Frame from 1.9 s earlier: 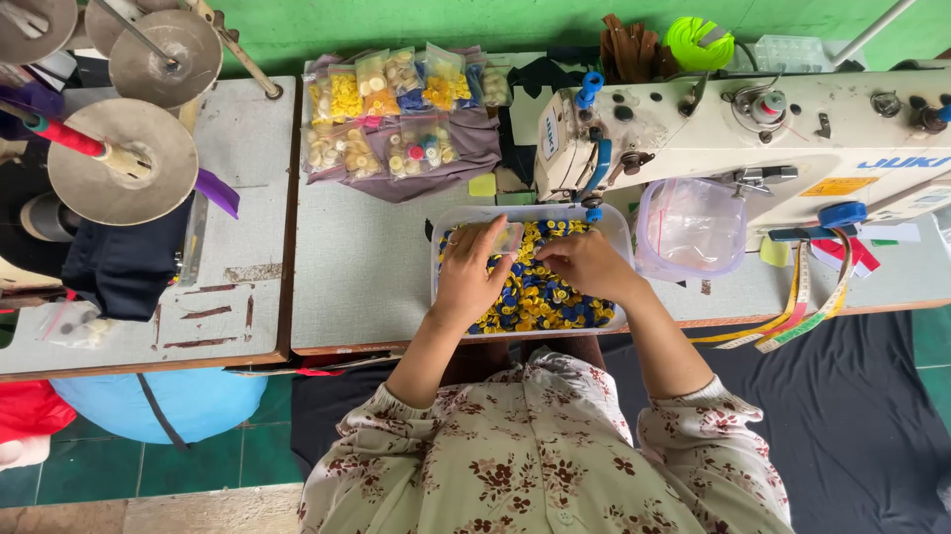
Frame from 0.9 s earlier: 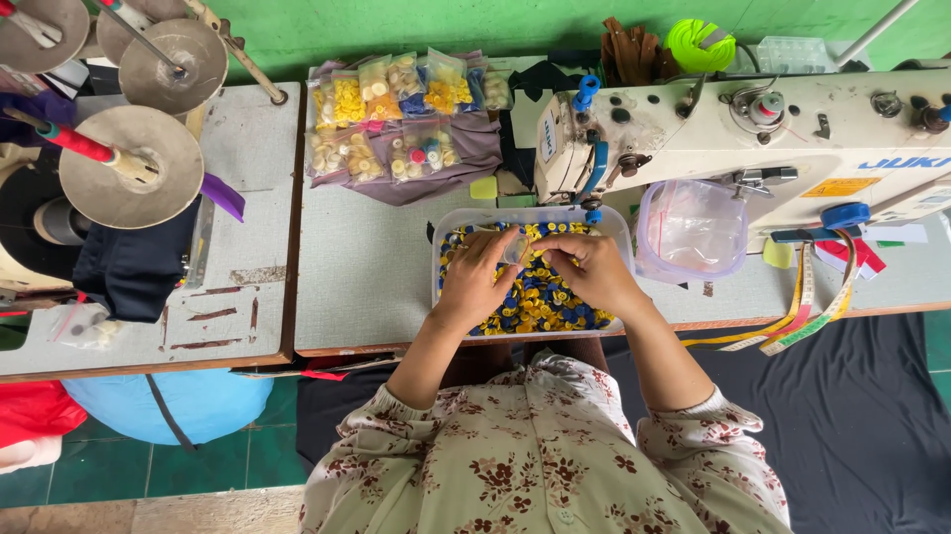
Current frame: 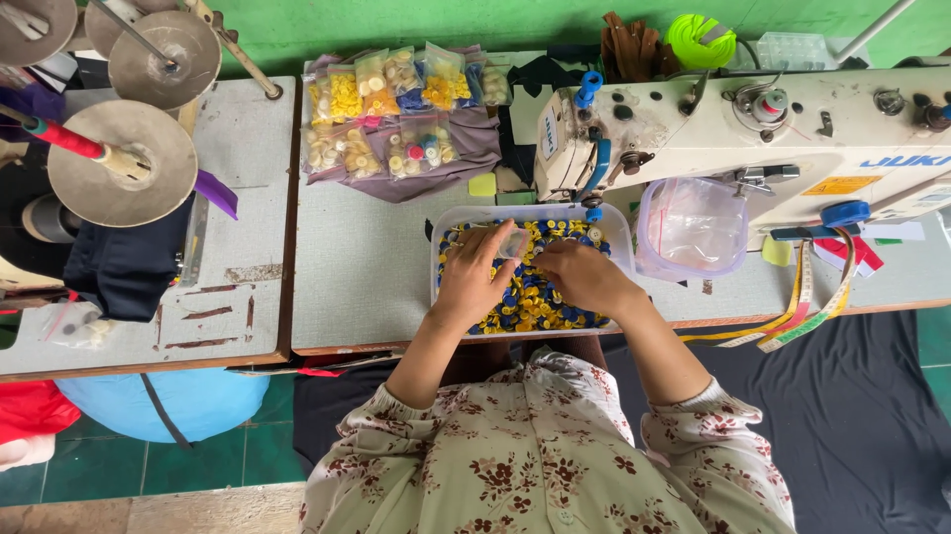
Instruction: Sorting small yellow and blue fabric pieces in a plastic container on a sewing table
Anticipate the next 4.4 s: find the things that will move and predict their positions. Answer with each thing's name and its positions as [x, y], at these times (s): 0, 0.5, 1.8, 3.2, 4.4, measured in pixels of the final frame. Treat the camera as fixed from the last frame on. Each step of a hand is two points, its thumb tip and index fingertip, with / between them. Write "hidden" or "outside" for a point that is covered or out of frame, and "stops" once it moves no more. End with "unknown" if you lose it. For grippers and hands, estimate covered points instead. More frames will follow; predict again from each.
right hand: [547, 267]/[532, 267] [559, 262]/[546, 265] [558, 276]/[547, 274] [558, 258]/[544, 253] [557, 257]/[549, 243]

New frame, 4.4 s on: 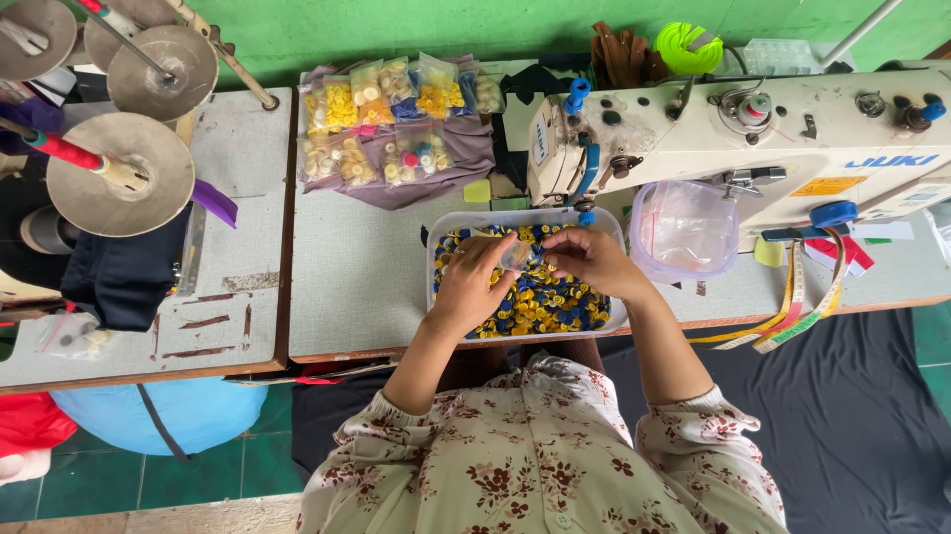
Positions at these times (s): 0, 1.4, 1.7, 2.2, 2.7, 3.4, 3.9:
right hand: [551, 262]/[542, 248] [520, 256]/[509, 240] [556, 272]/[546, 261] [547, 276]/[531, 262] [554, 257]/[544, 264] [545, 272]/[535, 267] [545, 272]/[540, 264]

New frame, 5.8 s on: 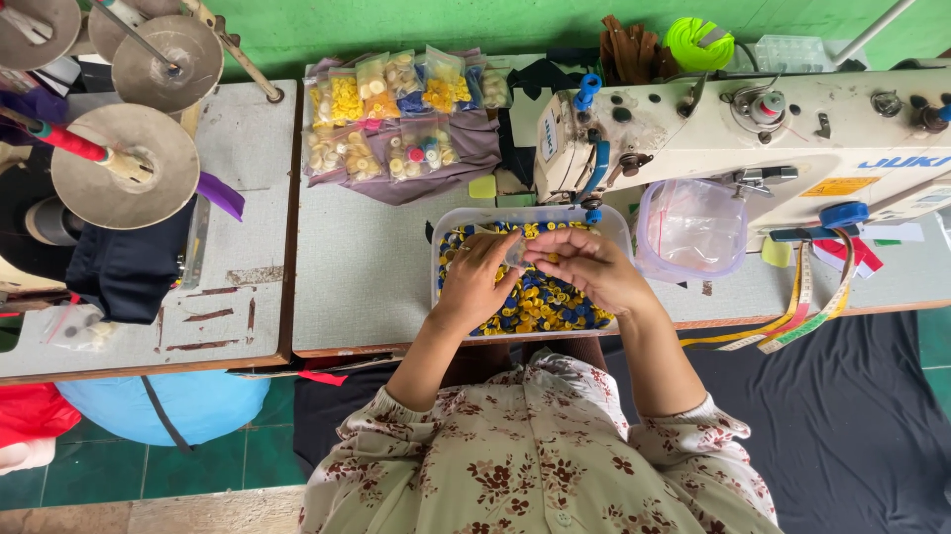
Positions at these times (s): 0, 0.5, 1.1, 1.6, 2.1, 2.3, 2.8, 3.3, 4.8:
right hand: [561, 263]/[533, 241] [564, 297]/[553, 298] [563, 301]/[558, 302] [539, 260]/[536, 246] [559, 256]/[546, 258] [558, 266]/[551, 262] [562, 274]/[551, 267] [557, 279]/[548, 269] [546, 258]/[535, 258]

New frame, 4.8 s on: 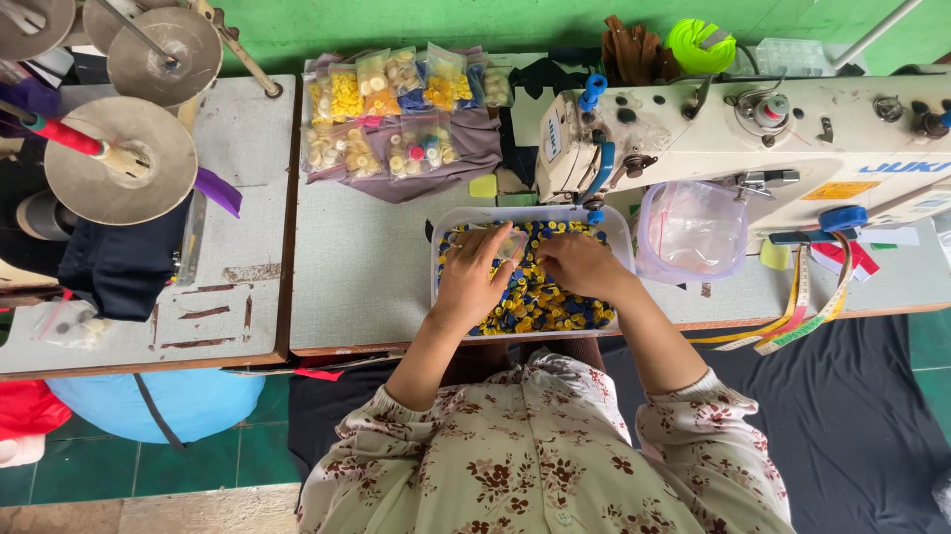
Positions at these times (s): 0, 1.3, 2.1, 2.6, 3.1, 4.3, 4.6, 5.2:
right hand: [546, 258]/[535, 258] [580, 264]/[578, 278] [551, 261]/[546, 262] [536, 246]/[523, 243] [559, 262]/[552, 261] [547, 237]/[534, 231] [541, 253]/[528, 247] [544, 262]/[546, 263]

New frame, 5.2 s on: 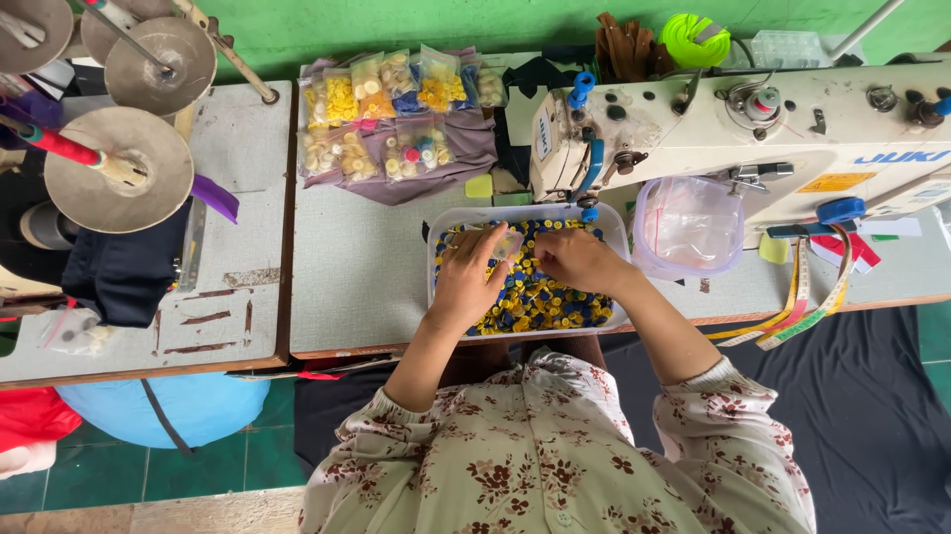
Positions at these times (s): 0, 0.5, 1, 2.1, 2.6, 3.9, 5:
right hand: [541, 261]/[542, 262] [557, 274]/[546, 275] [556, 269]/[547, 274] [526, 226]/[517, 218] [531, 257]/[516, 254] [529, 243]/[517, 231] [562, 267]/[561, 263]

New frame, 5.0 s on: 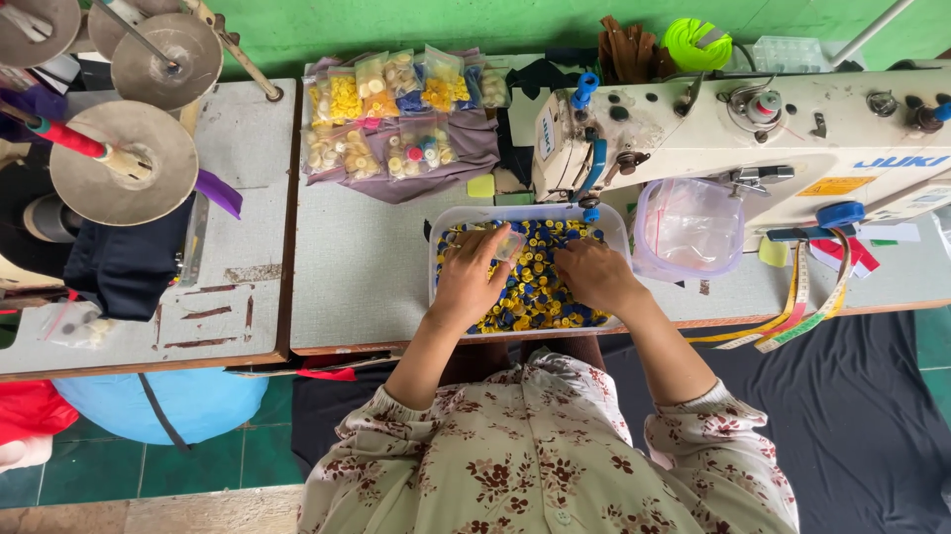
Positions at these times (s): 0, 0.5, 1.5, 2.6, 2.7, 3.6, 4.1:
right hand: [564, 267]/[563, 264] [525, 247]/[523, 238] [526, 264]/[517, 262] [525, 242]/[509, 236] [524, 241]/[499, 236] [531, 268]/[529, 267] [541, 252]/[534, 255]

